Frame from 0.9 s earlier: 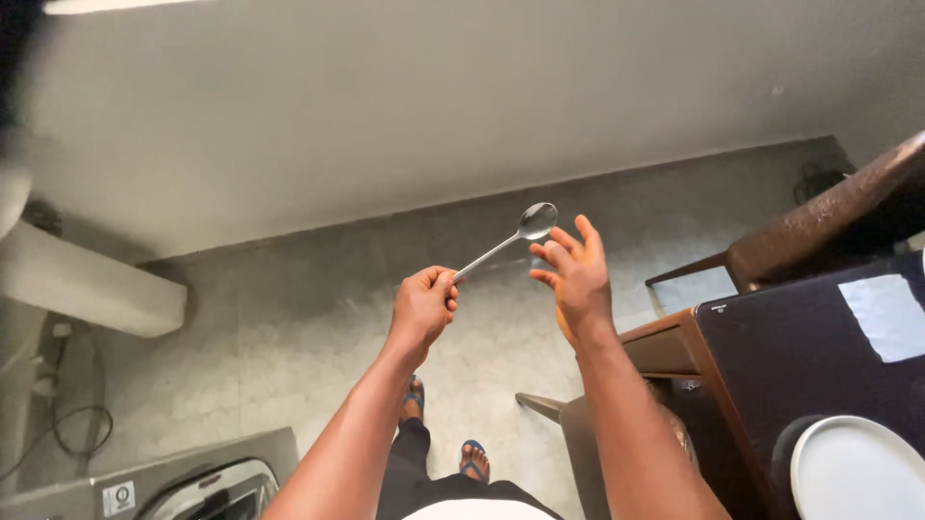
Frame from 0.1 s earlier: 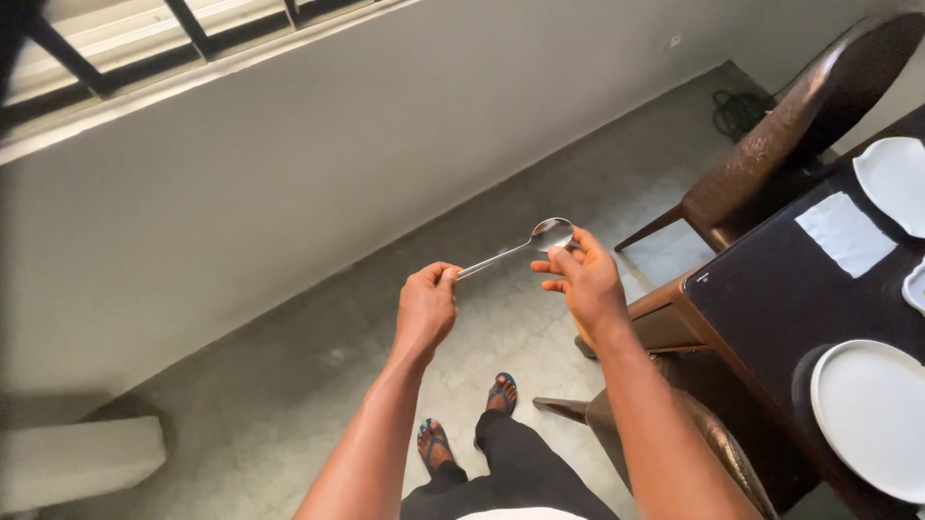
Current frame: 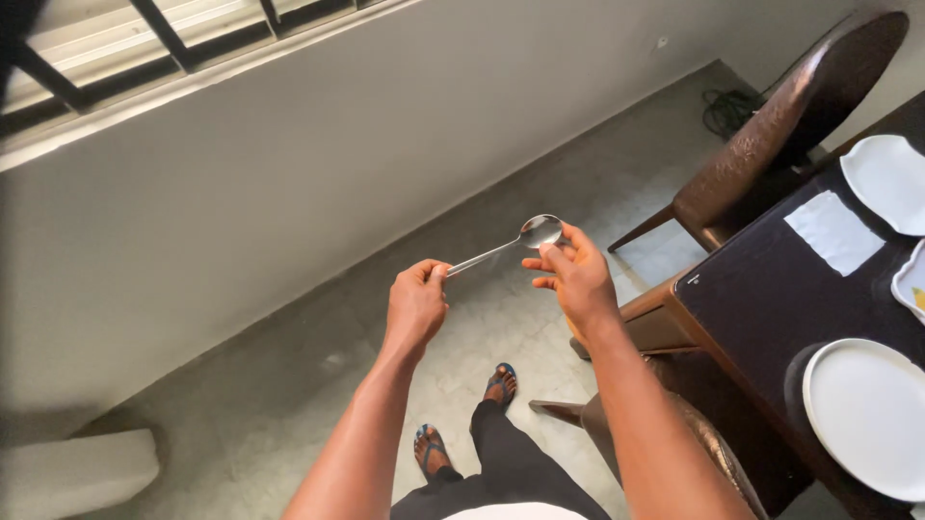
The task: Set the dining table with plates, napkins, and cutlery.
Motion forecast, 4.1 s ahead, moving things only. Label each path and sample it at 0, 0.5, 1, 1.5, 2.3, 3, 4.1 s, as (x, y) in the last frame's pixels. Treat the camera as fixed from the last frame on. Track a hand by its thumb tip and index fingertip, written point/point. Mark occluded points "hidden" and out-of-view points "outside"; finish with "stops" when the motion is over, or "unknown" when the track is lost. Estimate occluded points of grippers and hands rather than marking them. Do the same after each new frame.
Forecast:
metal spoon: (506, 246) (533, 160) (550, 93) (586, 58) (656, 31) (730, 81) (787, 73)
left hand: (443, 264)/(454, 274) (472, 173)/(486, 186) (494, 84)/(508, 94) (542, 36)/(550, 47) outside/(626, 9) (688, 59)/(690, 62) (743, 37)/(751, 53)
right hand: (546, 247)/(543, 226) (584, 152)/(584, 137) (595, 90)/(595, 85) (628, 61)/(630, 62) (695, 41)/(699, 46) (779, 91)/(773, 92) (830, 95)/(829, 97)

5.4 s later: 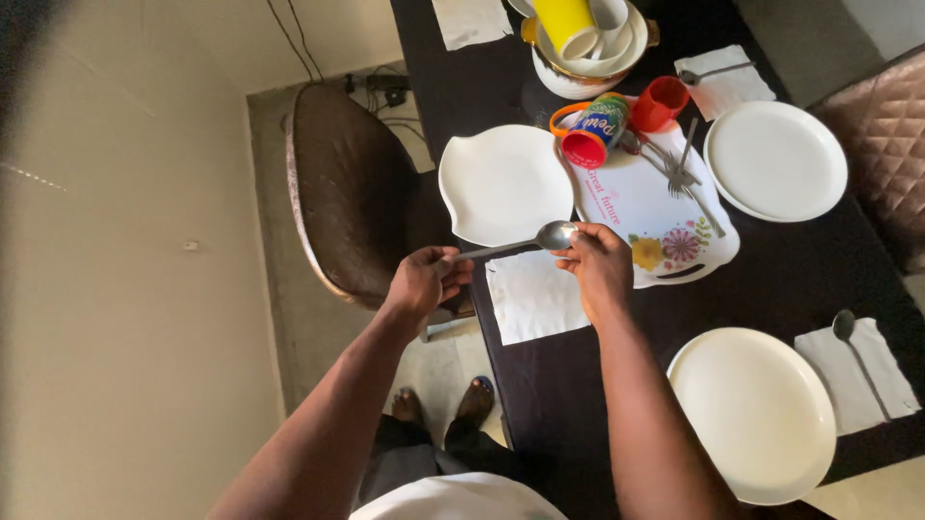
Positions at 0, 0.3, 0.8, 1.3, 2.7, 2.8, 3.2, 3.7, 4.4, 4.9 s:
metal spoon: (517, 246) (540, 240) (562, 231) (561, 219) (558, 224) (557, 223) (552, 229) (552, 229) (549, 227) (549, 245)
left hand: (447, 255)/(458, 252) (474, 252)/(478, 252) (507, 249)/(498, 240) (511, 249)/(510, 241) (516, 254)/(503, 246) (515, 252)/(503, 245) (511, 260)/(496, 252) (512, 263)/(499, 249) (511, 264)/(501, 247) (505, 256)/(491, 239)
right hand: (574, 234)/(570, 226) (587, 234)/(583, 229) (605, 231)/(602, 227) (599, 225)/(596, 221) (592, 228)/(592, 224) (591, 227)/(591, 224) (587, 230)/(586, 227) (587, 232)/(588, 229) (584, 233)/(585, 228) (590, 244)/(595, 238)

